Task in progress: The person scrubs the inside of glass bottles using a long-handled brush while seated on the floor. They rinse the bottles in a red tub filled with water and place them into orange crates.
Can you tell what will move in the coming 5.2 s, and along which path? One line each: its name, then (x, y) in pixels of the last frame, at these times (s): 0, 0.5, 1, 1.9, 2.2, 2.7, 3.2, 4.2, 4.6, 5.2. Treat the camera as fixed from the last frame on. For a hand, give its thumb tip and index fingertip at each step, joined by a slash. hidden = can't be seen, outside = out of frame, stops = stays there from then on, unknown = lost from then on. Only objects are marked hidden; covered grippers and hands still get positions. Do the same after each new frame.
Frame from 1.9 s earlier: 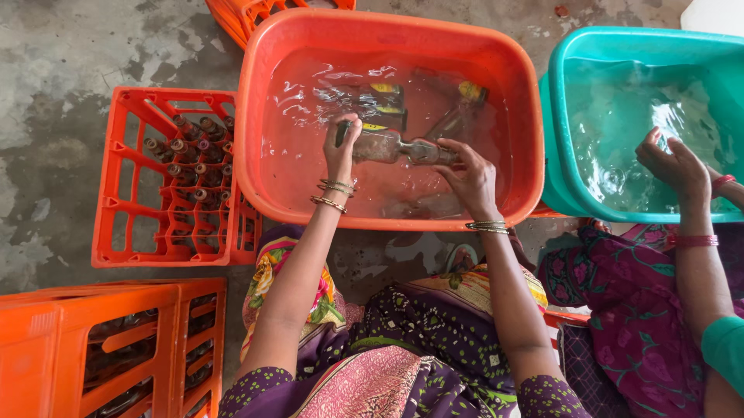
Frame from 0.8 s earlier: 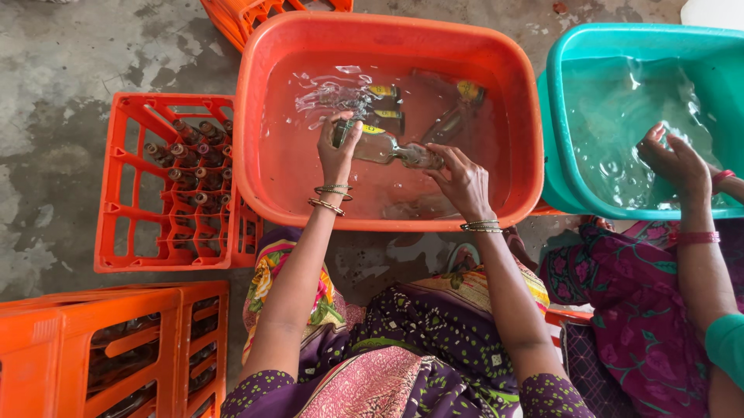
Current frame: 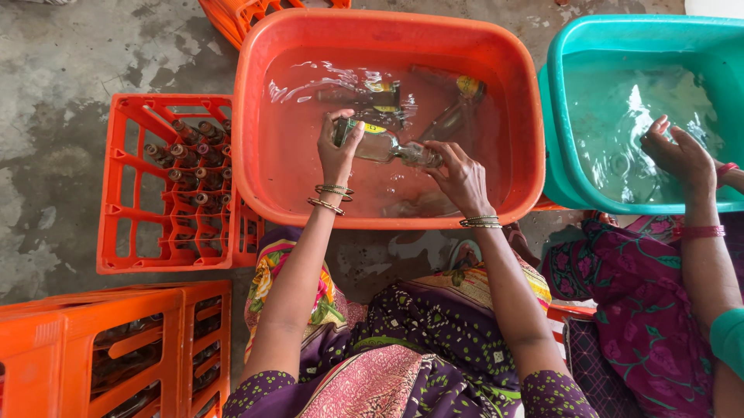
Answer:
clear glass bottle with yellow label: (387, 146) (394, 137) (396, 135) (395, 147) (396, 147) (395, 140) (396, 139) (396, 141) (377, 144) (360, 152)
left hand: (361, 125)/(351, 115) (358, 126)/(345, 101) (357, 128)/(353, 97) (346, 121)/(353, 123) (346, 129)/(353, 128) (355, 124)/(350, 113) (360, 122)/(351, 110) (367, 127)/(351, 105) (359, 126)/(364, 112) (330, 138)/(350, 125)
right hand: (422, 171)/(428, 144) (427, 166)/(435, 139) (428, 168)/(437, 139) (431, 164)/(437, 138) (430, 165)/(438, 139) (429, 170)/(434, 140) (427, 170)/(434, 142) (427, 174)/(434, 146) (412, 182)/(416, 156) (393, 137)/(384, 134)

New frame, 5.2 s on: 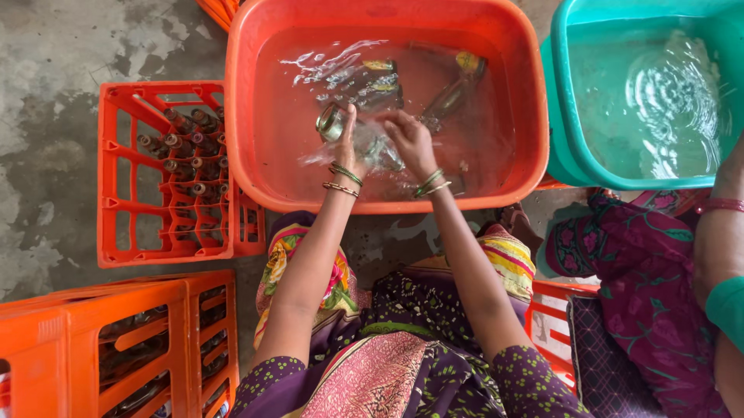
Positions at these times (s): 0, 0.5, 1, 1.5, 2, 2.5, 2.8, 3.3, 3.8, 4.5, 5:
clear glass bottle with yellow label: (358, 137) (346, 135) (361, 132) (352, 128) (351, 138) (293, 127) (294, 123) (301, 117) (291, 117) (302, 117) (303, 109)
long-handled wire bottle brush: hidden hidden hidden hidden hidden (412, 130) (409, 151) (423, 154) (411, 170) (378, 184) (403, 169)
left hand: (327, 123)/(347, 109) (329, 115)/(331, 107) (325, 106)/(342, 99) (318, 99)/(329, 95) (302, 109)/(327, 115) (244, 106)/(259, 113) (244, 109)/(263, 125) (253, 101)/(265, 105) (247, 89)/(250, 94) (261, 84)/(267, 85) (250, 85)/(289, 83)
right hand: (392, 121)/(382, 117) (340, 104)/(344, 98) (415, 145)/(397, 133) (445, 136)/(440, 127) (451, 139)/(460, 142) (442, 147)/(439, 139) (438, 164)/(441, 157) (453, 172)/(450, 163) (438, 188)/(439, 182) (401, 195)/(392, 197) (429, 178)/(429, 188)

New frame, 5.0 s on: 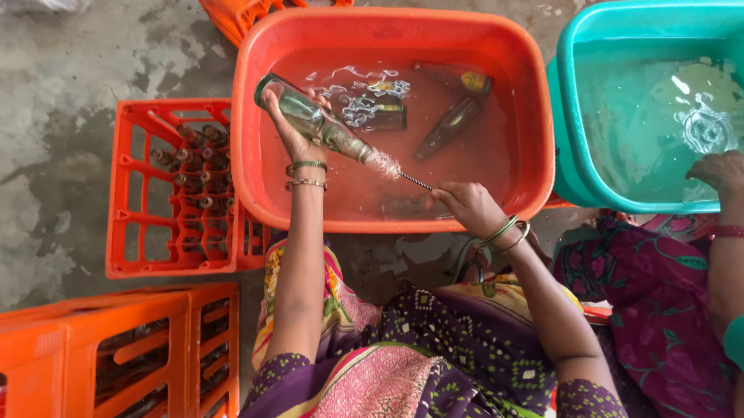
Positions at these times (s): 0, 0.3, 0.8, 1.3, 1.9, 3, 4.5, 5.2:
clear glass bottle with yellow label: (314, 121) (319, 123) (301, 120) (310, 117) (323, 118) (342, 119) (340, 129) (353, 121)
long-handled wire bottle brush: (410, 179) (403, 173) (408, 179) (392, 164) (379, 147) (380, 161) (373, 171) (391, 159)
left hand: (264, 97)/(301, 95) (272, 101)/(304, 97) (253, 95)/(275, 94) (267, 92)/(278, 88) (281, 99)/(306, 90) (311, 98)/(323, 86) (285, 95)/(335, 89) (307, 95)/(336, 86)
right hand: (436, 188)/(435, 197) (421, 189)/(421, 201) (432, 193)/(440, 200) (413, 184)/(416, 191) (409, 171)/(409, 172) (400, 185)/(401, 186) (400, 190)/(387, 202) (421, 185)/(420, 185)

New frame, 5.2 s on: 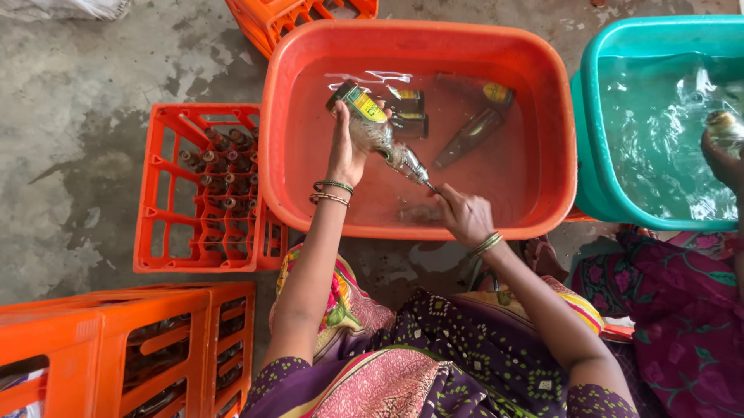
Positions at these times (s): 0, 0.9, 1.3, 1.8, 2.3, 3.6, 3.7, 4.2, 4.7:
clear glass bottle with yellow label: (377, 132) (354, 121) (362, 128) (365, 135) (366, 135) (350, 127) (380, 139) (363, 132) (342, 137)
long-handled wire bottle brush: (413, 170) (419, 169) (408, 167) (400, 178) (397, 178) (407, 171) (415, 175) (409, 174) (380, 187)
left hand: (334, 107)/(362, 99) (310, 107)/(326, 89) (309, 115)/(358, 103) (342, 109)/(366, 103) (344, 114)/(364, 103) (333, 111)/(348, 99) (360, 120)/(365, 101) (338, 112)/(348, 96) (298, 109)/(337, 96)
right hand: (441, 196)/(440, 196) (450, 194)/(450, 200) (435, 181)/(439, 186) (421, 192)/(414, 210) (419, 198)/(418, 216) (440, 194)/(445, 205) (433, 190)/(434, 203) (433, 194)/(431, 210) (405, 208)/(405, 226)

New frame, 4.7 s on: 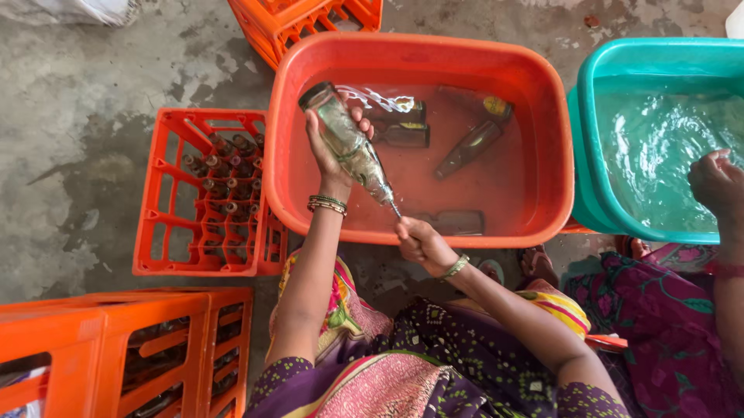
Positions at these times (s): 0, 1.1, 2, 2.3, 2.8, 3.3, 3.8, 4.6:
clear glass bottle with yellow label: (348, 142) (363, 141) (356, 140) (354, 141) (361, 140) (361, 140) (348, 136) (345, 145)
long-handled wire bottle brush: (382, 192) (400, 193) (394, 183) (399, 190) (396, 186) (395, 181) (388, 191) (396, 201)
left hand: (305, 113)/(344, 101) (335, 104)/(354, 111) (326, 107)/(352, 115) (320, 108)/(344, 111) (328, 104)/(357, 113) (327, 109)/(355, 112) (315, 103)/(350, 108) (311, 109)/(337, 112)
right hand: (407, 213)/(407, 231) (414, 216)/(420, 217) (411, 214)/(407, 232) (414, 219)/(420, 228) (410, 214)/(416, 221) (418, 204)/(412, 213) (417, 224)/(414, 247) (414, 219)/(415, 238)

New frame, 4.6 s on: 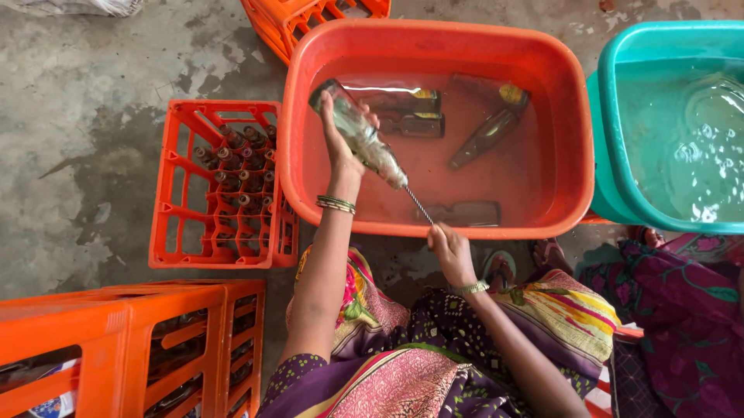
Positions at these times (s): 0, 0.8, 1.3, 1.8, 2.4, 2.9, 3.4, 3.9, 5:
clear glass bottle with yellow label: (358, 134) (380, 130) (380, 138) (392, 131) (377, 133) (373, 133) (369, 125) (363, 130) (389, 126)
long-handled wire bottle brush: (409, 192) (425, 189) (431, 194) (443, 165) (429, 177) (424, 169) (407, 177) (398, 187) (440, 189)
left hand: (325, 96)/(350, 100) (326, 103)/(391, 108) (324, 107)/(376, 104) (336, 112)/(387, 115) (319, 108)/(366, 107) (318, 113)/(350, 103) (321, 98)/(364, 78) (319, 95)/(357, 99) (343, 98)/(366, 82)
right hand: (429, 210)/(429, 229) (442, 217)/(446, 227) (455, 214)/(452, 200) (488, 186)/(462, 169) (462, 198)/(446, 181) (477, 196)/(451, 173) (432, 199)/(430, 191) (424, 217)/(412, 212) (467, 214)/(465, 204)

